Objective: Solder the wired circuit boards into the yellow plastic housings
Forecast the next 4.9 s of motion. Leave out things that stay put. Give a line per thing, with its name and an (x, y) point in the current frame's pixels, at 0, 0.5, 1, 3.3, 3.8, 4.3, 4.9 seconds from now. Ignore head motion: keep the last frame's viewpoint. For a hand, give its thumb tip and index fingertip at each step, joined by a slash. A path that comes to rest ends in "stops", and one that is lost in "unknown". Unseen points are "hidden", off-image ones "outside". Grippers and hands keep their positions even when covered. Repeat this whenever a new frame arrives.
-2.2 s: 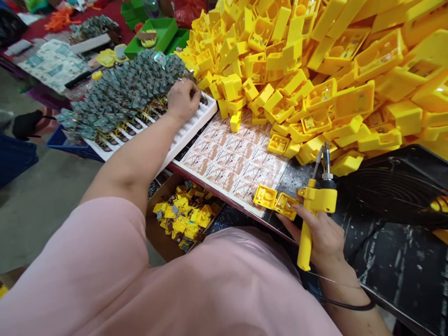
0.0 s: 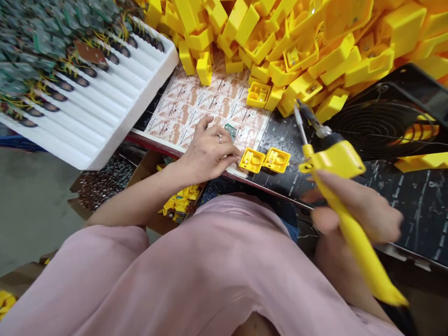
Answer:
yellow soldering gun: hidden (340, 188) (293, 193) (314, 181) (290, 184) (312, 178) (304, 143)
left hand: (236, 154)/(236, 158) (234, 148)/(234, 154) (242, 156)/(238, 163) (242, 148)/(244, 152) (242, 149)/(240, 153) (243, 150)/(240, 154) (230, 118)/(226, 123)

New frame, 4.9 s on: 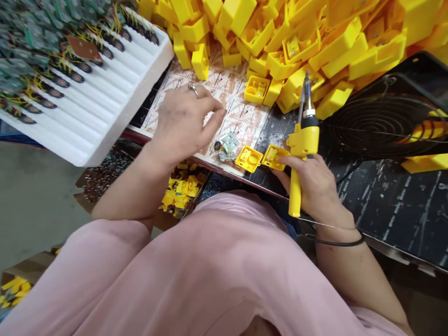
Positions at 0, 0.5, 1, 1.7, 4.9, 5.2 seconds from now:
yellow soldering gun: (304, 141) (280, 108) (295, 132) (312, 157) (310, 180) (302, 176)
yellow plastic housing: (276, 157) (258, 135) (252, 152) stops
wired green circuit board: (230, 142) (226, 126) (224, 110) (222, 130) hidden hidden
left hand: (226, 114)/(223, 119) (222, 127)/(226, 118) (219, 117)/(218, 108) (220, 123)/(221, 125) (239, 146)/(240, 148) (238, 144)/(239, 146)
right hand: (278, 169)/(279, 160) (260, 147)/(252, 132) (262, 165)/(263, 152) (279, 170)/(279, 171) (306, 192)/(345, 173) (297, 190)/(322, 177)

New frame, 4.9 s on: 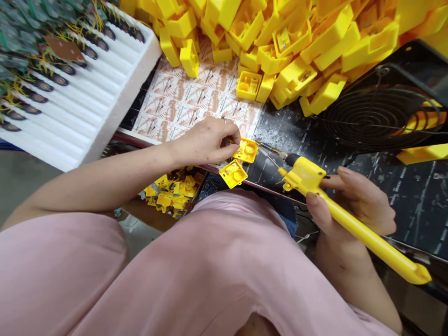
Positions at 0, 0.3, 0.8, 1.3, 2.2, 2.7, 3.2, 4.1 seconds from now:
yellow soldering gun: (305, 176) (296, 173) (280, 172) (286, 173) (314, 175) (328, 176) (333, 175) (328, 143)
left hand: (233, 145)/(234, 147) (232, 143)/(233, 145) (231, 145)/(234, 146) (234, 144)/(234, 146) (233, 144)/(233, 146) (245, 158)/(258, 136) (252, 140)/(266, 101) (231, 145)/(241, 131)
right hand: (301, 189)/(339, 169) (292, 187)/(316, 174) (278, 185)/(291, 191) (280, 184)/(292, 192) unknown

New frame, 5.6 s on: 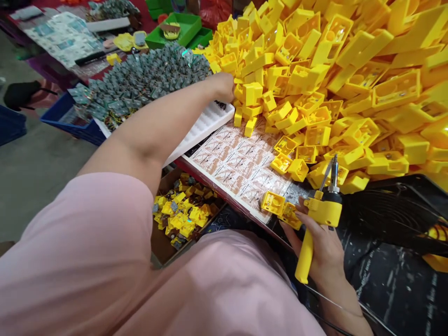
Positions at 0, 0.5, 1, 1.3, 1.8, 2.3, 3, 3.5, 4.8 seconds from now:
yellow soldering gun: (323, 211) (329, 204) (320, 206) (338, 206) (349, 218) (322, 208) (310, 198) (333, 259) (330, 248)
wired green circuit board: hidden (263, 190) (278, 218) (285, 217) (285, 212) (274, 215) hidden hidden hidden
left hand: (236, 98)/(230, 100) (262, 175)/(251, 181) (296, 210)/(270, 208) (278, 200)/(279, 188) (278, 220)/(293, 196) (291, 204)/(292, 201) (261, 195)/(260, 196) stops
right hand: (285, 220)/(294, 209) (272, 219)/(297, 208) (271, 241)/(300, 217) (286, 222)/(308, 221) (288, 220)/(312, 222) (274, 218)/(294, 217) (276, 213)/(283, 205) (328, 275)/(366, 261) (329, 271)/(336, 269)

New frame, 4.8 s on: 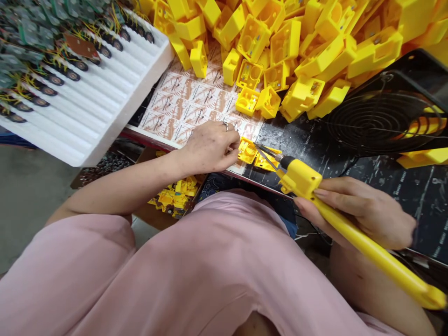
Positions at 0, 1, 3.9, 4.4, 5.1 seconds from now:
yellow soldering gun: (301, 178) (313, 170) (346, 155) (350, 142) (377, 185)
wired green circuit board: hidden hidden (219, 109) (278, 157) hidden
left hand: (233, 148)/(232, 150) (234, 142)/(234, 144) (222, 87)/(208, 83) (295, 140)/(269, 136) (249, 151)/(249, 152)
right hand: (300, 200)/(307, 196) (314, 179)/(346, 163) (339, 199)/(376, 160) (285, 164)/(318, 159) (368, 223)/(420, 177)

